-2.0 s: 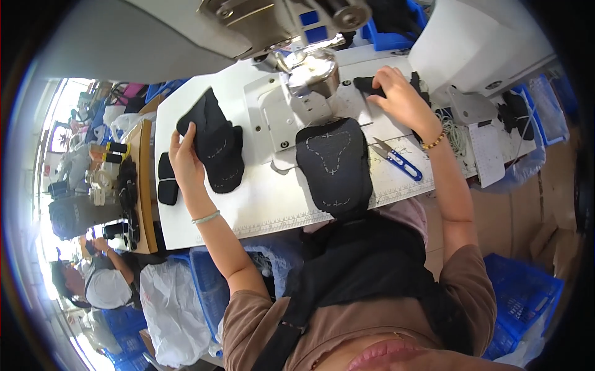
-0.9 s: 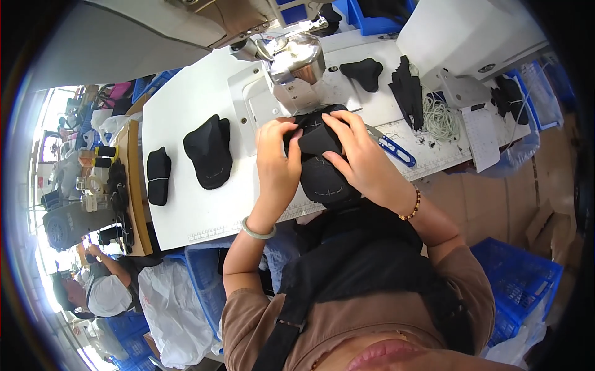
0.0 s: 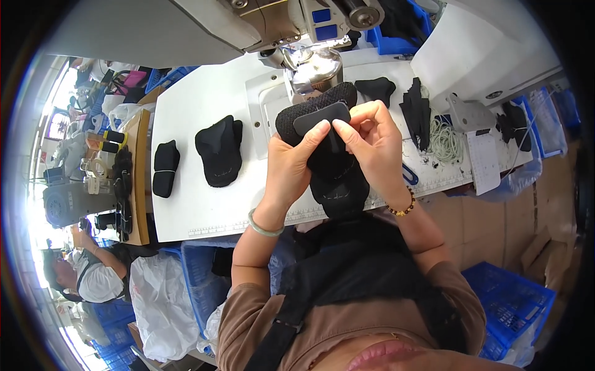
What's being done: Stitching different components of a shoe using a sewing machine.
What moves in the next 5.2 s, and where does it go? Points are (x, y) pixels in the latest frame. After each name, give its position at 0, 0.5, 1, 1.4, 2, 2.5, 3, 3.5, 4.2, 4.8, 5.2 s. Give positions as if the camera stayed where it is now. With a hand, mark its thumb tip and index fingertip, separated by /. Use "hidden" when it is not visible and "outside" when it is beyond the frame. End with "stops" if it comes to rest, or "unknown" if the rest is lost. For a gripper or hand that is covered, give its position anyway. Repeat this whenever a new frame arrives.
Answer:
black mesh shoe tongue: (323, 132) (323, 133) (309, 125) (289, 126) (298, 102) (299, 103) (297, 102) (296, 98) (294, 91) (298, 92) (291, 98)
black T-shaped patch: (324, 123) (322, 123) (302, 110) (273, 109) (285, 81) (284, 79) (275, 78) (263, 76) (261, 84) (267, 93) (272, 92)
left hand: (322, 124)/(325, 114) (321, 125)/(324, 115) (296, 110)/(298, 99) (266, 110)/(270, 102) (272, 71)/(278, 64) (274, 70)/(281, 66) (278, 78)/(283, 69) (272, 75)/(281, 72) (283, 80)/(286, 77) (287, 85)/(289, 77) (251, 96)/(260, 81)
right hand: (337, 125)/(352, 124) (334, 126)/(349, 121) (338, 133)/(329, 141) (322, 134)/(304, 136) (326, 105)/(305, 86) (322, 111)/(307, 86) (331, 112)/(303, 87) (329, 108)/(312, 89) (351, 80)/(333, 62) (354, 65)/(338, 46) (344, 61)/(331, 45)

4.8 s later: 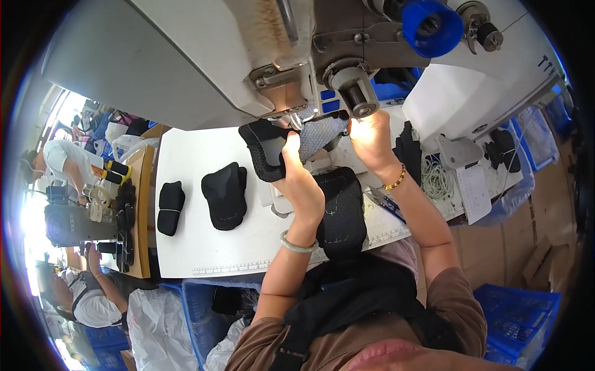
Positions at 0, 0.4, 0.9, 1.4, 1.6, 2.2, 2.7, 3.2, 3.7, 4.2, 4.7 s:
black T-shaped patch: (272, 146) (277, 145) (285, 154) (302, 151) (291, 152) (305, 146) (310, 147) (307, 140) (296, 134) stops
left hand: (291, 139)/(292, 131) (258, 149)/(265, 133) (278, 141)/(282, 133) (286, 149)/(292, 146) (259, 177)/(244, 161) (297, 166)/(303, 152) (298, 163)/(304, 153) (293, 152)/(299, 140) (281, 140)/(285, 129) (272, 139)/(279, 127) (275, 148)/(286, 134)
right hand: (350, 117)/(336, 101) (341, 114)/(330, 99) (346, 114)/(350, 98) (334, 145)/(337, 161) (325, 158)/(335, 175) (339, 154)/(338, 161) (342, 158)/(339, 154) (337, 155)/(333, 150) (318, 154)/(311, 143) (317, 152)/(310, 137) (312, 156)/(312, 143)

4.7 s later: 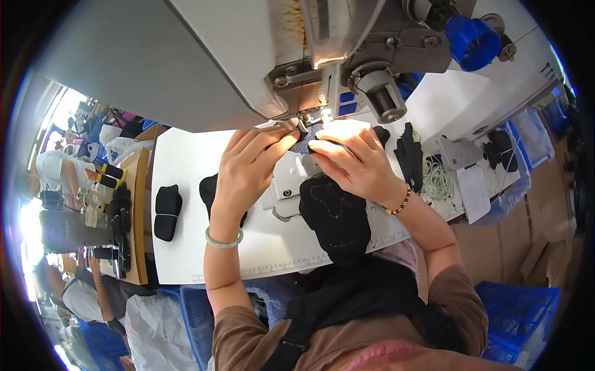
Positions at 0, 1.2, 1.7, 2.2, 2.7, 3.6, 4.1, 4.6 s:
black mesh shoe tongue: (305, 141) (289, 154) (306, 156) (314, 154) (312, 148) (298, 141) (290, 143) (286, 147)
black T-shaped patch: (301, 135) (280, 154) (299, 161) (314, 155) (312, 150) (294, 137) (289, 134) (285, 138)
left hand: (278, 151)/(291, 136) (287, 161)/(290, 135) (282, 174)/(302, 143) (297, 175)/(307, 152) (294, 166)/(307, 148) (275, 137)/(273, 122) (271, 120)/(282, 120) (276, 128)/(289, 123)
right hand: (317, 159)/(318, 146) (325, 148)/(322, 134) (326, 167)/(323, 160) (338, 168)/(337, 161) (339, 168)/(336, 162) (325, 154)/(321, 140) (325, 152)/(321, 137) (320, 162)/(309, 147)

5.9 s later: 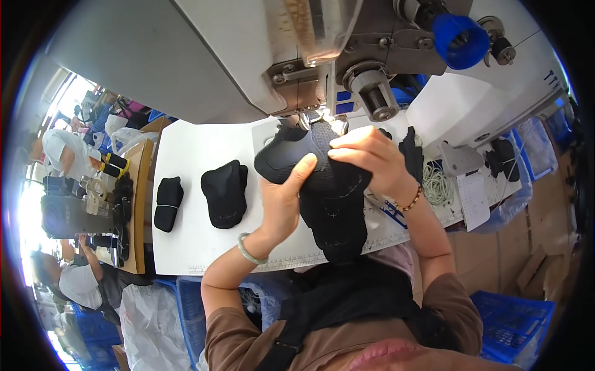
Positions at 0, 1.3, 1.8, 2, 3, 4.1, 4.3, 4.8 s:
black mesh shoe tongue: (311, 159) (306, 151) (306, 150) (305, 145) (220, 193) stops
black T-shaped patch: (297, 151) (285, 133) (284, 137) (283, 130) (217, 180) stops
black mesh shoe tongue: (335, 216) (335, 216) (335, 216) (335, 216) (334, 212) (322, 184) (324, 177) (321, 175)
black T-shaped patch: hidden hidden hidden hidden (369, 138) (327, 177) (327, 168) (320, 163)
left hand: (308, 157)/(309, 147) (291, 134)/(296, 128) (301, 146)/(291, 125) (292, 139)/(279, 114) (316, 195)/(301, 176) (312, 173)/(322, 167) (318, 171)/(323, 163) (318, 173)/(319, 163)
right hand: (350, 164)/(335, 153) (341, 156)/(326, 144) (341, 156)/(332, 145) (360, 135)/(352, 129) (378, 145)/(382, 141) (340, 192)/(352, 183) (337, 180)/(347, 179) (330, 173)/(339, 177)

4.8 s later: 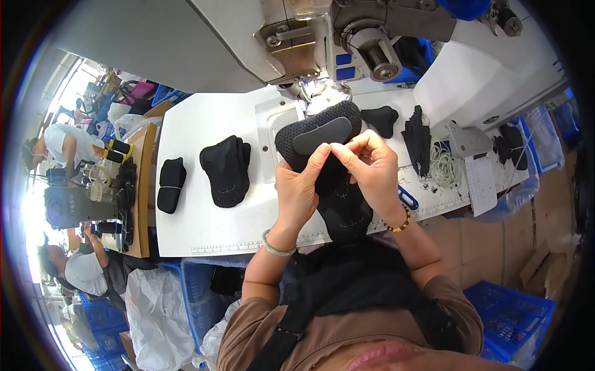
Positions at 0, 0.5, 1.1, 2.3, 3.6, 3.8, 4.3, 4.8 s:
black mesh shoe tongue: (324, 148) (325, 152) (314, 158) (310, 125) (310, 117) stops
black T-shaped patch: (324, 138) (322, 139) (308, 133) (300, 109) (275, 105) (270, 106) (273, 108) (277, 118)
left hand: (322, 148)/(323, 138) (320, 148)/(323, 139) (303, 139)/(308, 131) (291, 102)/(295, 100) (290, 106)/(297, 100) (289, 108)/(296, 98) (293, 105)/(300, 99) (298, 115)/(297, 105)
right hand: (335, 149)/(344, 153) (334, 150)/(343, 155) (346, 156)/(328, 166) (323, 140)/(316, 116) (342, 142)/(329, 127) (344, 137)/(337, 123) (355, 124)/(340, 111) (358, 102)/(344, 88)

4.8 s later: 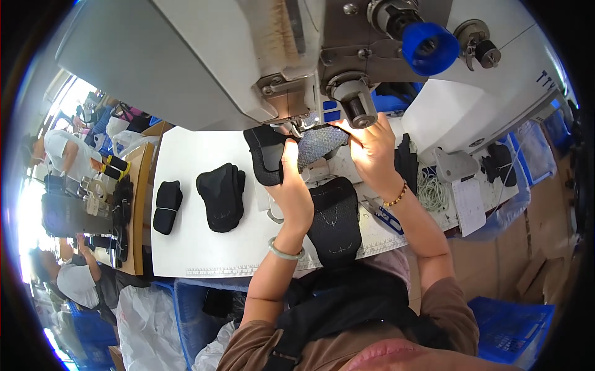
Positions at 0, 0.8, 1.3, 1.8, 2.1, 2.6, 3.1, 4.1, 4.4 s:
black T-shaped patch: (271, 149) (281, 159) (296, 157) (295, 155) (303, 155) (312, 158) (317, 157) (292, 143) (290, 140)
left hand: (290, 147)/(289, 137) (279, 142)/(281, 134) (288, 145)/(293, 145) (273, 183)/(271, 168) (287, 172)/(269, 146) (293, 167)/(303, 154) (294, 169)/(305, 155) (279, 145)/(285, 136) (276, 145)/(282, 135)
right hand: (347, 133)/(333, 121) (354, 133)/(357, 128) (324, 159)/(329, 179) (328, 158)/(331, 180) (327, 161)/(325, 180) (342, 163)/(341, 157) (341, 162)/(335, 159) (320, 159)/(311, 146) (320, 163)/(311, 148)

